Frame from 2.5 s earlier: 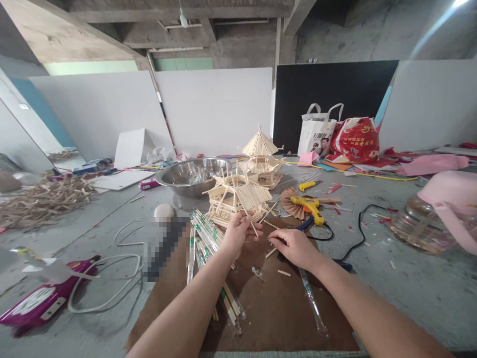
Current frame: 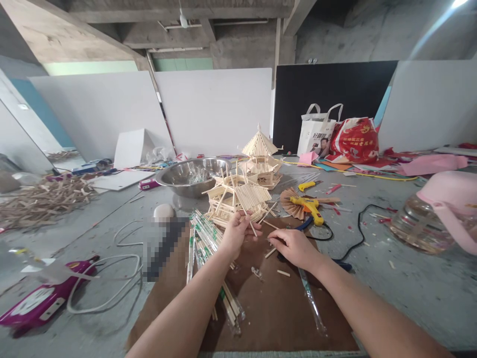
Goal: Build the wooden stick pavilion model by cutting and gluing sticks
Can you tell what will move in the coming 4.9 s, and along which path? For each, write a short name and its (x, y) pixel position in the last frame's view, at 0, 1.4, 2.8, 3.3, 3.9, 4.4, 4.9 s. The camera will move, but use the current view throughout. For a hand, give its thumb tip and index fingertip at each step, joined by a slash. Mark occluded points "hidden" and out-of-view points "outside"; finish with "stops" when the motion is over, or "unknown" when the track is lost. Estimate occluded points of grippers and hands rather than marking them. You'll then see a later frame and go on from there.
right hand: (273, 240)/(267, 242) (273, 240)/(267, 242) (273, 240)/(267, 242) (273, 240)/(268, 242) (276, 204)/(274, 202) (255, 187)/(256, 189) (254, 187)/(256, 189)

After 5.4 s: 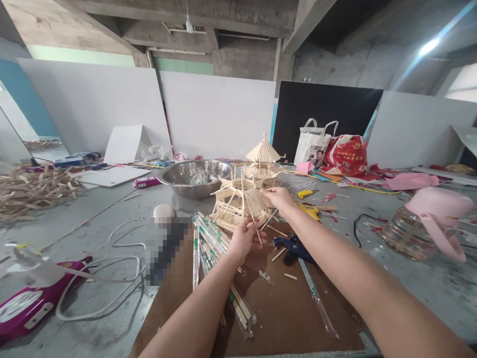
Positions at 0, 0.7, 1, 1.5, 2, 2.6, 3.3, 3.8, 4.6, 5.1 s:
short wooden stick: (256, 230) (256, 229) (257, 230) (258, 228) (259, 227) (259, 226) (263, 220) (265, 222) (273, 230) (277, 234)
blue cutter: (297, 248) (297, 248) (297, 248) (297, 248) (297, 248) (297, 248) (303, 243) (306, 224) (317, 220) (316, 217)
left hand: (260, 221)/(258, 223) (260, 221)/(259, 223) (260, 221)/(258, 222) (260, 219)/(258, 220) (260, 218)/(258, 219) (260, 218)/(258, 219) (268, 226)/(267, 228) (269, 229)/(268, 231) (277, 235)/(276, 239) (282, 237)/(279, 243)
right hand: (260, 190)/(262, 194) (283, 225)/(279, 223) (286, 238)/(280, 240) (285, 242)/(279, 244) (286, 240)/(280, 242) (308, 219)/(304, 218) (304, 260)/(295, 231) (300, 236)/(298, 218) (318, 212)/(311, 212) (321, 214)/(310, 213)

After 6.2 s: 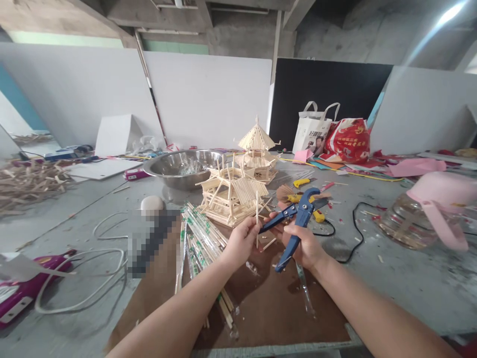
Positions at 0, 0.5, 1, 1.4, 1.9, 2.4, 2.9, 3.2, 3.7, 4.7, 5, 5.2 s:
short wooden stick: (257, 219) (265, 225) (248, 224) (246, 224) (246, 222) (245, 221) (244, 218) (244, 215) (243, 214) (241, 210) stops
blue cutter: (300, 217) (303, 214) (299, 215) (299, 215) (298, 215) (297, 216) (287, 224) (281, 241) (284, 247) (277, 243) stops
left hand: (264, 225)/(261, 232) (269, 230)/(268, 237) (253, 216)/(248, 220) (248, 213)/(246, 217) (247, 211)/(246, 214) (246, 211)/(246, 211) (249, 216)/(250, 217) (248, 218)/(250, 223) (248, 216)/(249, 221) (243, 222)/(246, 224) (242, 223)/(245, 228) (241, 223)/(245, 228)
right hand: (287, 229)/(283, 210) (294, 219)/(286, 204) (291, 219)/(284, 206) (288, 220)/(282, 206) (288, 221)/(282, 208) (288, 221)/(281, 210) (281, 238)/(278, 211) (284, 255)/(276, 223) (279, 252)/(274, 225) (265, 176)/(268, 174) (263, 168)/(264, 173) (263, 158)/(263, 166)

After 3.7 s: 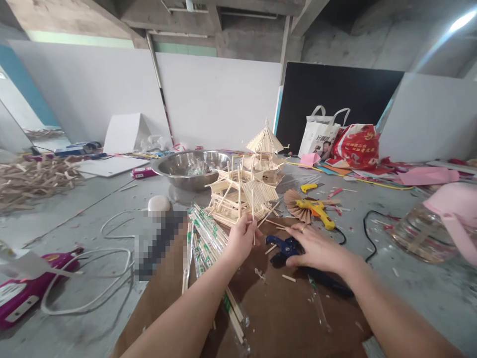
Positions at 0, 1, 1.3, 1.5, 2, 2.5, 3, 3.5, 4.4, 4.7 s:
finished stick pavilion with pointed roof: (265, 155) (263, 154) (263, 150) (265, 147) (265, 148) (270, 149) (271, 152) (272, 152) stops
left hand: (258, 220)/(258, 224) (252, 225)/(255, 227) (251, 226)/(254, 232) (250, 227)/(254, 231) (250, 225)/(254, 228) (251, 225)/(253, 229) (250, 225)/(253, 227) (251, 226)/(253, 230) (253, 222)/(253, 225) (252, 222)/(251, 223)
right hand: (290, 259)/(284, 229) (273, 178)/(275, 177) (270, 170)/(271, 175) (271, 160)/(270, 168) (275, 153)/(276, 158) (270, 153)/(269, 157) (270, 154)/(270, 154) unknown

